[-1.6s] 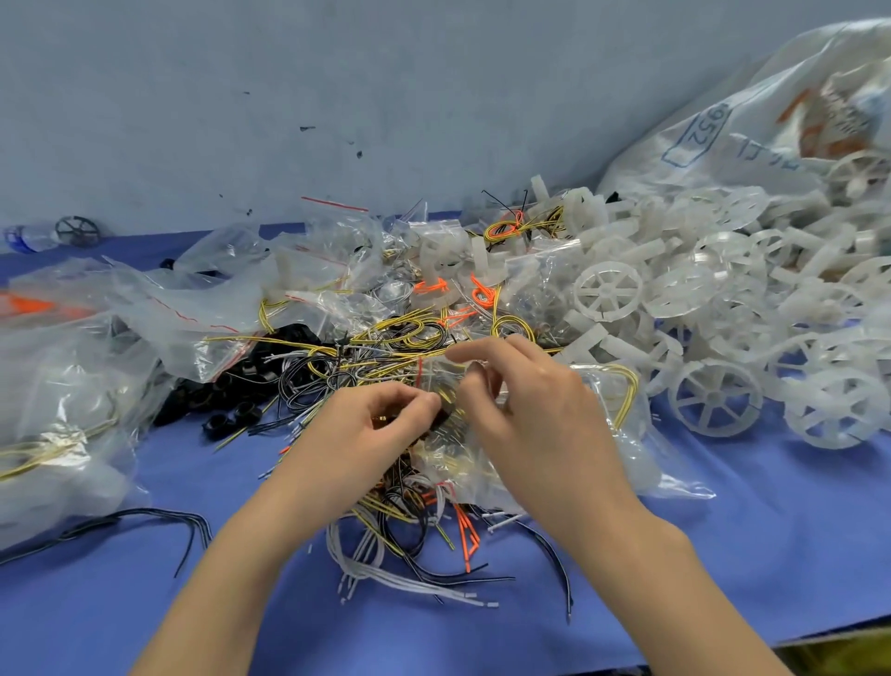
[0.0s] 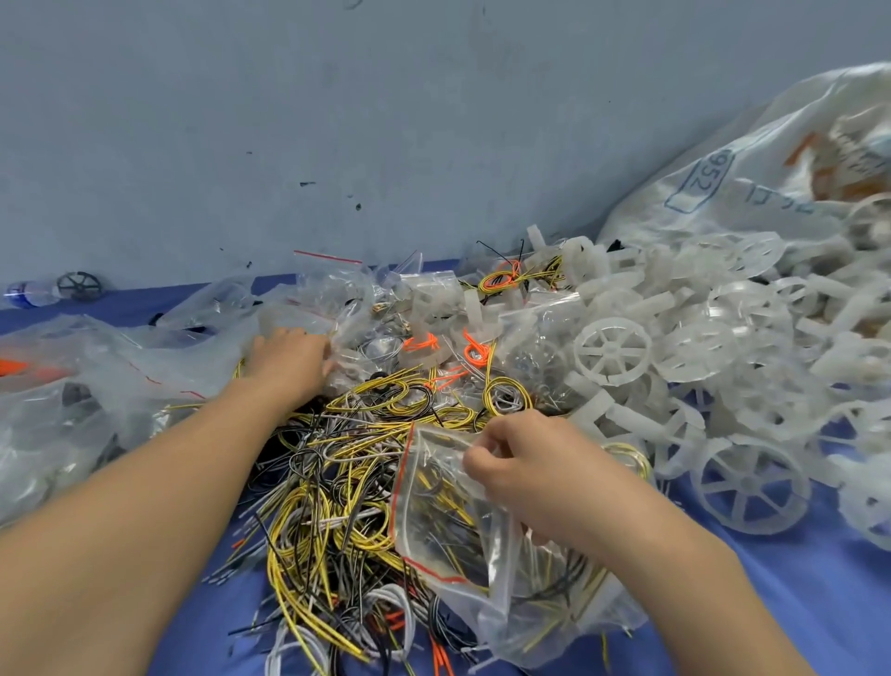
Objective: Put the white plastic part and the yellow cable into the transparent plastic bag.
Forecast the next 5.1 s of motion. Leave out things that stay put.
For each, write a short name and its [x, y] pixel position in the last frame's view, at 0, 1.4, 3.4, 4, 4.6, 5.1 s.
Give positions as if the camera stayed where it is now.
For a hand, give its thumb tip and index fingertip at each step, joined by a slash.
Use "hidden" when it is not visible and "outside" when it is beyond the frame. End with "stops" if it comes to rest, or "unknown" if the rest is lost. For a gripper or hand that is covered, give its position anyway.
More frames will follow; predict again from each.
filled clear zip bag with red seal: [515, 551] [550, 565] [584, 553] [569, 528] [558, 418] [535, 478]
black plastic ring clip: hidden hidden hidden hidden [578, 481] [556, 532]
small clear bag of parts: [334, 342] [224, 467] hidden [514, 509] [612, 459] [598, 479]
left hand: [335, 352]/[324, 355] [270, 416]/[298, 412] unknown
right hand: [475, 446]/[488, 475] [417, 486]/[414, 492] [366, 565]/[357, 507] [420, 629]/[461, 489] [637, 303]/[611, 331] [648, 287]/[633, 298]

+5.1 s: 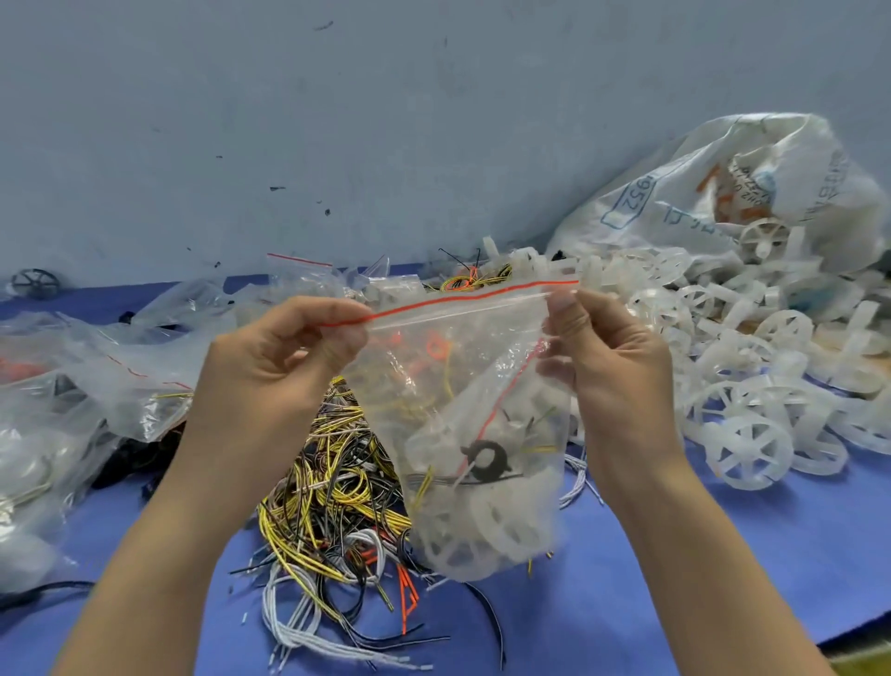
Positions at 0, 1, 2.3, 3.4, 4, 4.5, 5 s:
filled clear zip bag with red seal: [471, 425] [469, 432] [473, 441] [477, 447] [478, 446] [476, 446] [471, 441]
black plastic ring clip: [484, 460] [515, 493] [509, 519] stops
small clear bag of parts: [508, 418] [506, 424] [494, 432] [484, 438] [485, 437] stops
left hand: [366, 335]/[374, 315] [363, 337]/[366, 309] [411, 331]/[431, 349] [450, 335]/[460, 350] [450, 335]/[461, 346] [446, 335]/[455, 347] [438, 331]/[444, 347]
right hand: [551, 293]/[542, 300] [545, 294]/[533, 303] [501, 320]/[485, 333] [472, 329]/[462, 353] [469, 324]/[460, 349] [471, 326]/[464, 349] [491, 315]/[484, 329]

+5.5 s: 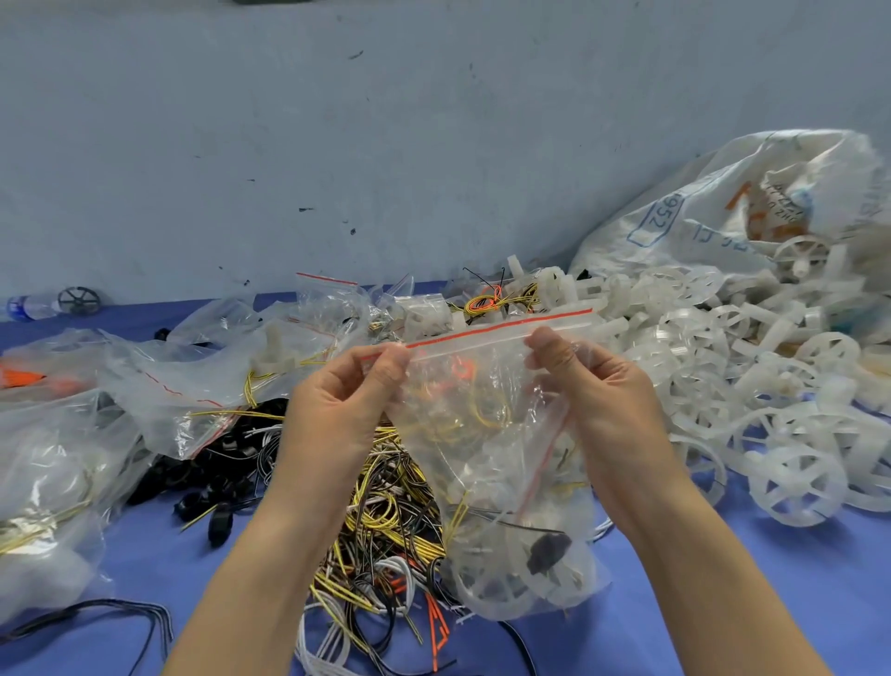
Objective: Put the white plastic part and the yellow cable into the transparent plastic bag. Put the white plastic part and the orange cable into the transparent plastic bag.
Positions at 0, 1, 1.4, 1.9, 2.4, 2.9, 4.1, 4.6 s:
filled clear zip bag with red seal: [494, 460] [419, 404] [207, 397] outside outside [38, 481] stops
black plastic ring clip: [547, 552] [454, 520] [207, 504] [6, 333] hidden hidden hidden hidden
small clear bag of parts: [529, 460] [419, 443] [206, 396] outside hidden hidden hidden hidden
clear zip bag with red seal: hidden hidden outside outside outside outside [384, 279] [589, 366]
left hand: [404, 352]/[417, 358] [259, 299]/[266, 340] outside outside outside outside/[14, 336] [333, 176]/[353, 178] [471, 338]/[503, 345]
right hand: [539, 330]/[525, 352] [432, 186]/[429, 217] [194, 161]/[194, 203] outside outside [180, 349]/[164, 346] [463, 182]/[482, 189] [521, 228]/[522, 275]

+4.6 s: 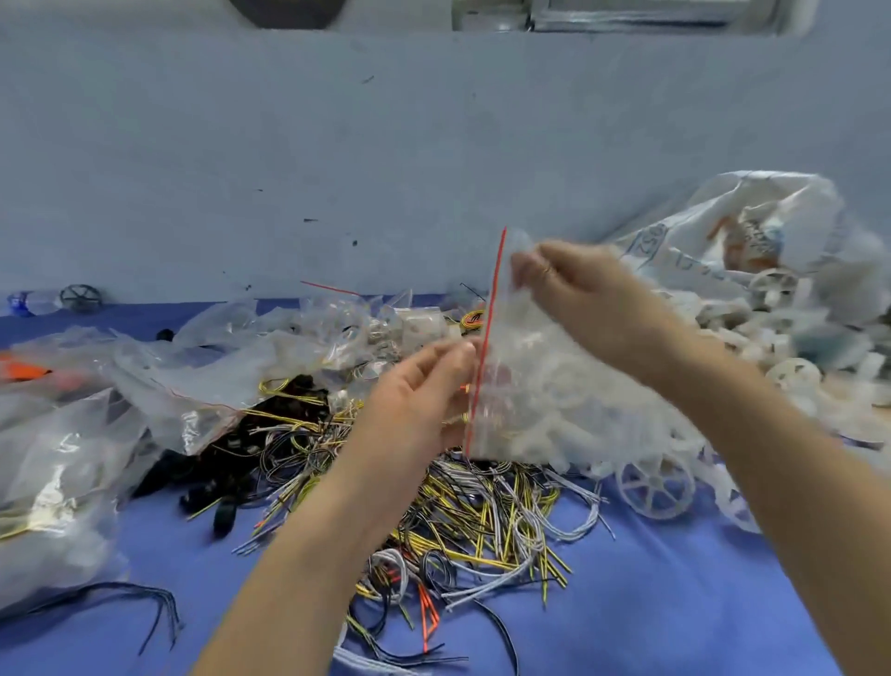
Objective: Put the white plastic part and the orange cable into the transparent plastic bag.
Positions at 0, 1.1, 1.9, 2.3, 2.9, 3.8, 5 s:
clear zip bag with red seal: [571, 376] [443, 450] [576, 494] [574, 499] [569, 497] [572, 498] [631, 504]
left hand: [471, 350]/[499, 357] [357, 437]/[365, 422] [457, 473]/[475, 486] [465, 461]/[486, 467] [465, 451]/[478, 476] [468, 470]/[471, 488] [451, 378]/[459, 370]
right hand: [518, 255]/[517, 296] [525, 413]/[534, 381] [475, 466]/[471, 470] [470, 460]/[461, 470] [472, 463]/[452, 482] [486, 465]/[485, 484] [526, 469]/[536, 483]

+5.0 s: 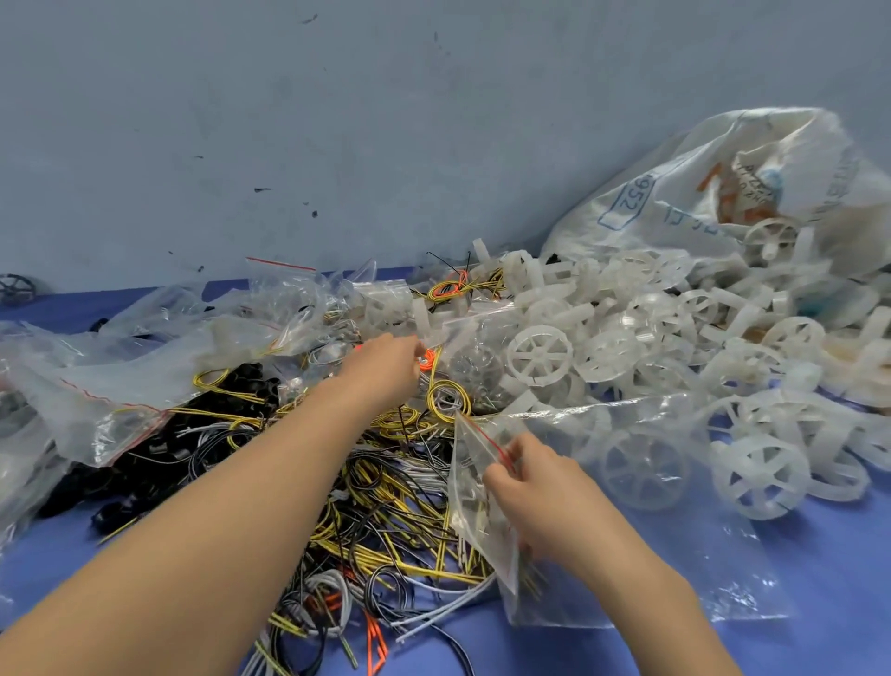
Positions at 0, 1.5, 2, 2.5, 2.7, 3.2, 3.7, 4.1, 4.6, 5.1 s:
clear zip bag with red seal: [613, 509] [606, 512] [585, 495] [590, 501] [593, 506] [580, 510] stops
coiled orange cable: [426, 360] [426, 453] [449, 479] hidden hidden hidden [520, 578] stops
coiled yellow cable: [330, 402] [330, 402] [330, 402] [330, 402] [330, 402] [330, 402] [330, 402] [329, 395] [336, 347] [428, 505]
left hand: [411, 359]/[422, 348] [436, 453]/[420, 429] [461, 457]/[449, 448] [504, 489]/[538, 500] [515, 504]/[542, 508] [510, 526]/[535, 482] [314, 359]/[332, 357] [327, 366]/[322, 372] [289, 377]/[309, 375] [398, 454]/[409, 467]
right hand: [492, 463]/[505, 478] [477, 453]/[472, 442] [459, 443]/[457, 446] [457, 449]/[454, 443] [461, 451]/[457, 443] [482, 458]/[476, 455] [479, 451]/[477, 459] [478, 447]/[475, 456] stops

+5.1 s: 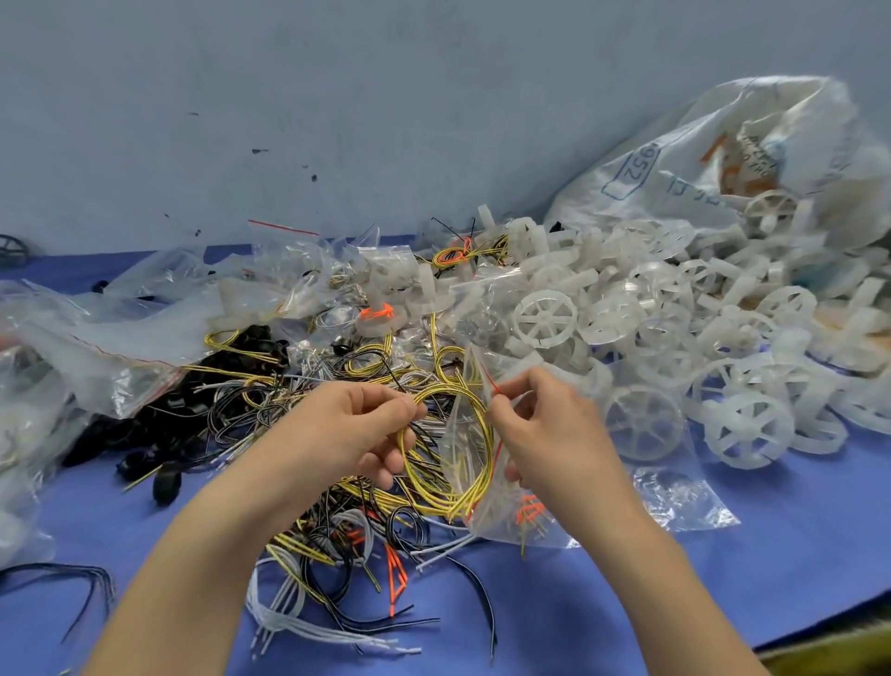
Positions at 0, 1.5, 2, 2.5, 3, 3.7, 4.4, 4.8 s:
coiled orange cable: [529, 510] [600, 461] [595, 462] [592, 444] [588, 437] [590, 434] hidden hidden
coiled yellow cable: [445, 449] [578, 437] [575, 431] hidden hidden hidden hidden hidden
coiled white cable: hidden hidden [320, 386] [308, 371] [301, 338] [271, 321] [387, 456] [432, 396]
left hand: [417, 404]/[426, 417] [340, 349]/[362, 353] [312, 358]/[328, 353] [314, 351]/[309, 343] [307, 336]/[314, 344] [257, 321]/[284, 329] [410, 436]/[429, 439] [446, 384]/[439, 378]
right hand: [495, 394]/[493, 404] [475, 399]/[476, 406] [475, 401]/[477, 410] [477, 398]/[480, 407] [478, 398]/[479, 405] [481, 397]/[483, 407] [474, 394]/[477, 401] [473, 384]/[482, 385]

